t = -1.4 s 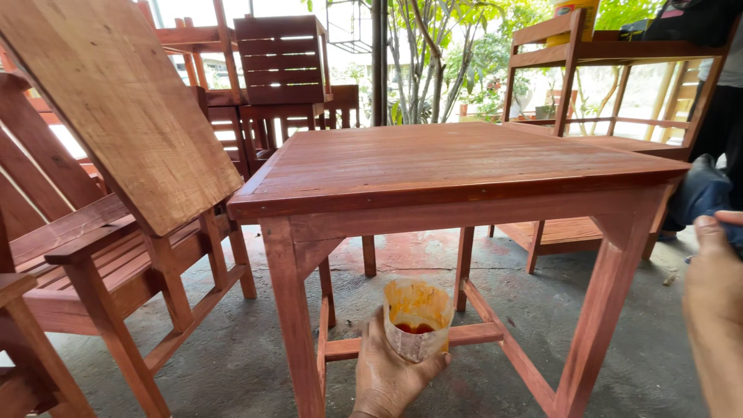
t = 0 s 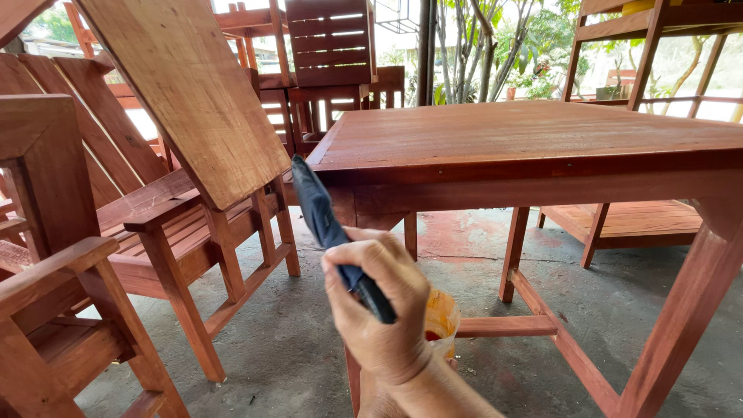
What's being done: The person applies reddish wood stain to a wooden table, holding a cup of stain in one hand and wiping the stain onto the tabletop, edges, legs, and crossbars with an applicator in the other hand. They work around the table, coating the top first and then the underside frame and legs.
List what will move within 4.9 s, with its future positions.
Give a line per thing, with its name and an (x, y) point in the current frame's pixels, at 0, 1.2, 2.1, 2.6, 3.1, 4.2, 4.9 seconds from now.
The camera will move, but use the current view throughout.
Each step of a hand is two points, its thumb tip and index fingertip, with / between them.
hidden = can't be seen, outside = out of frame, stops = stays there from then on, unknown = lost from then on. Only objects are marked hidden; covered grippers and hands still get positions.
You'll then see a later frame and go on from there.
plastic cup of stain: (440, 324) (483, 327) (410, 330) (372, 344) (413, 319) (463, 312) (482, 313)
dark paintbrush wrapped in blue cloth: (330, 232) outside (463, 244) (381, 238) (464, 233) (635, 233) outside
left hand: (446, 362)/(383, 302) (522, 370)/(458, 310) (438, 370)/(376, 310) (418, 359)/(363, 302) (438, 363)/(383, 302) (489, 355)/(426, 292) (509, 359)/(446, 295)
right hand: (319, 255)/(330, 255) outside (468, 287)/(469, 280) (365, 270)/(367, 272) (474, 253)/(481, 251) (631, 246)/(642, 249) outside

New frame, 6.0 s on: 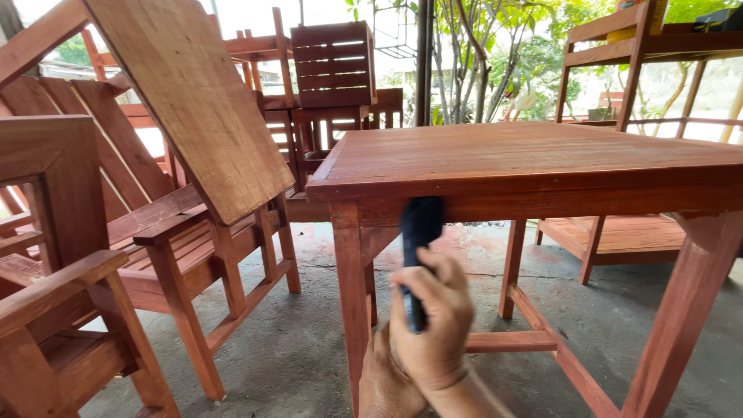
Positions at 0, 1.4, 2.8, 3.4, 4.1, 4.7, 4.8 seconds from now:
plastic cup of stain: hidden (410, 322) (376, 355) (362, 355) (336, 364) (364, 361) (374, 360)
dark paintbrush wrapped in blue cloth: (418, 246) (359, 320) (401, 283) (429, 259) (369, 324) (345, 257) (359, 254)
left hand: (445, 360)/(384, 313) (409, 355)/(376, 321) (401, 393)/(347, 332) (386, 389)/(330, 334) (358, 399)/(306, 346) (386, 399)/(333, 336) (397, 396)/(342, 335)
right hand: (394, 280)/(396, 278) (367, 356)/(366, 360) (408, 321)/(402, 324) (435, 300)/(425, 294) (381, 365)/(368, 360) (355, 304)/(356, 308) (374, 294)/(372, 298)

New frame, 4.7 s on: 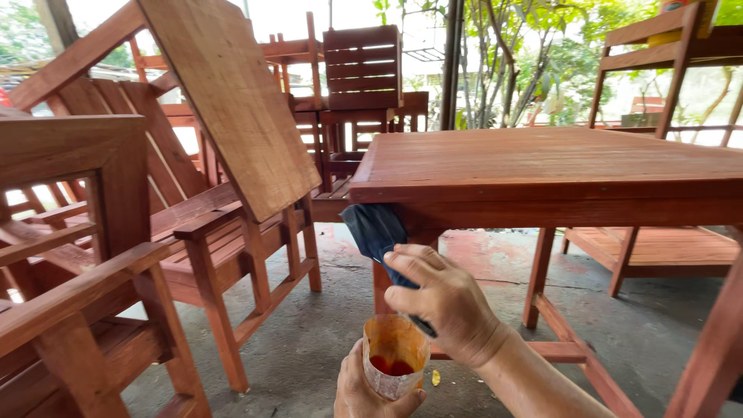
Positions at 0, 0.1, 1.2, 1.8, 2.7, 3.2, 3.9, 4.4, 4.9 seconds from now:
plastic cup of stain: (396, 356) (406, 356) (489, 345) (466, 353) (408, 380) (403, 391) (364, 369) (361, 386) (365, 404)
dark paintbrush wrapped in blue cloth: (388, 252) (400, 250) outside outside (455, 349) (424, 360) (447, 270) (420, 368) (430, 263)
left hand: (418, 394)/(366, 330) (429, 392)/(374, 329) (517, 392)/(453, 322) (489, 395)/(431, 325) (437, 410)/(382, 341) outside/(380, 353) (390, 403)/(346, 344) outside/(337, 367) outside/(336, 384)
right hand: (396, 298)/(397, 302) (414, 290)/(413, 294) outside outside (472, 366)/(464, 355) (435, 383)/(434, 378) (452, 291)/(458, 284) (421, 384)/(426, 379) (431, 276)/(435, 268)

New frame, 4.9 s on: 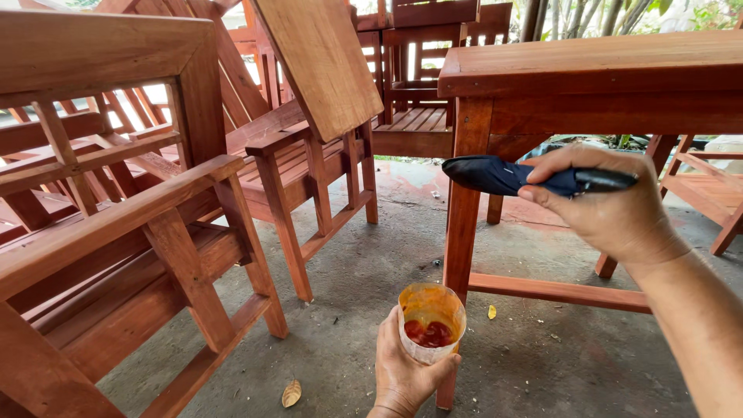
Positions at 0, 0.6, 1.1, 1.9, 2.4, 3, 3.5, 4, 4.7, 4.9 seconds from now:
plastic cup of stain: (431, 323) (420, 331) (416, 330) (417, 345) (412, 348) (414, 361) stops
dark paintbrush wrapped in blue cloth: (525, 179) (473, 289) (469, 311) (469, 333) (485, 300) (469, 339) (463, 377) outside (452, 413) (456, 389)
left hand: (456, 359)/(402, 302) (448, 364)/(392, 312) (443, 362)/(391, 314) (443, 377)/(389, 329) (439, 379)/(386, 334) (437, 392)/(388, 344) stops
right hand: (523, 194)/(531, 184) (475, 297)/(474, 296) (468, 315)/(472, 323) (464, 336)/(466, 344) (487, 311)/(489, 313) (469, 348)/(470, 350) (469, 381)/(468, 389) outside outside (464, 399)/(456, 395)

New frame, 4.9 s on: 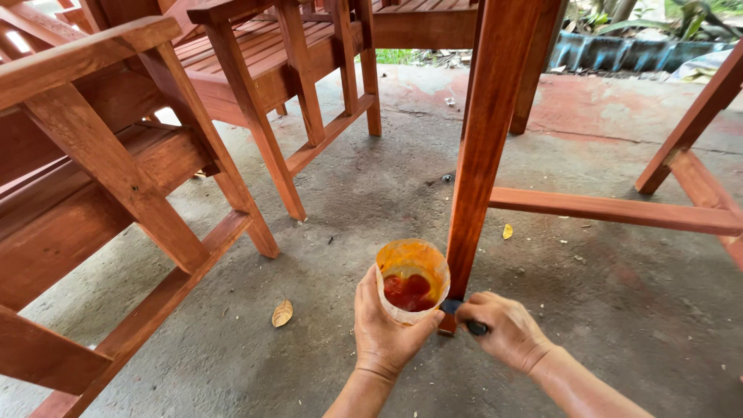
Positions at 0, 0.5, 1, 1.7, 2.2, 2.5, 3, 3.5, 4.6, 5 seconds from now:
plastic cup of stain: (411, 280) (410, 271) (425, 261) (441, 275) (455, 269) (454, 262) (438, 267) (424, 277) (417, 283) (418, 275)
dark paintbrush wrapped in blue cloth: (460, 313) (507, 194) outside (458, 288) (517, 238) (595, 195) (544, 219) (526, 302) (490, 334) (517, 278)
left hand: (438, 315)/(379, 262) (439, 306)/(374, 253) (454, 300)/(387, 240) (476, 319)/(412, 249) (486, 313)/(424, 241) (495, 306)/(425, 237) (472, 305)/(411, 243) (455, 320)/(393, 256) (445, 320)/(391, 261) (447, 314)/(391, 254)
right hand: (468, 323)/(459, 320) (509, 206)/(503, 198) (603, 11)/outside (463, 302)/(457, 297) (525, 253)/(529, 248) (645, 196)/(642, 198) (572, 224)/(573, 227) (530, 293)/(539, 294) (486, 323)/(494, 320) (528, 267)/(531, 265)

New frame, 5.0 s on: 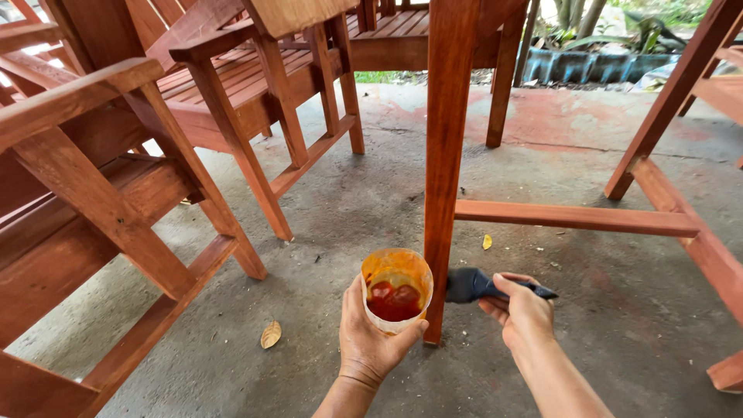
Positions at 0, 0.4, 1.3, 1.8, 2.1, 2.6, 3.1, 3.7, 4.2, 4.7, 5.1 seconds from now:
plastic cup of stain: (395, 289) (398, 277) (407, 260) (404, 263) (394, 264) (392, 257) (395, 261) (398, 277) (414, 288) (448, 304) (487, 299)
dark paintbrush wrapped in blue cloth: (489, 287) (519, 223) (561, 82) (725, 20) (731, 27) (596, 66) (499, 239) (487, 331) (514, 247) (463, 298) (496, 288)
left hand: (422, 324)/(369, 270) (427, 311)/(368, 257) (441, 299)/(375, 237) (435, 303)/(367, 242) (423, 303)/(359, 241) (422, 296)/(361, 235) (425, 299)/(366, 240) (426, 311)/(368, 255) (439, 327)/(377, 270) (475, 345)/(417, 271) (521, 348)/(481, 272)
right hand: (498, 276)/(501, 274) (542, 219)/(543, 218) (631, 91)/(602, 100) outside outside/(733, 72) (635, 94)/(610, 99) (522, 247)/(516, 250) (494, 318)/(501, 319) (531, 242)/(536, 242) (461, 324)/(457, 313) (506, 303)/(512, 306)

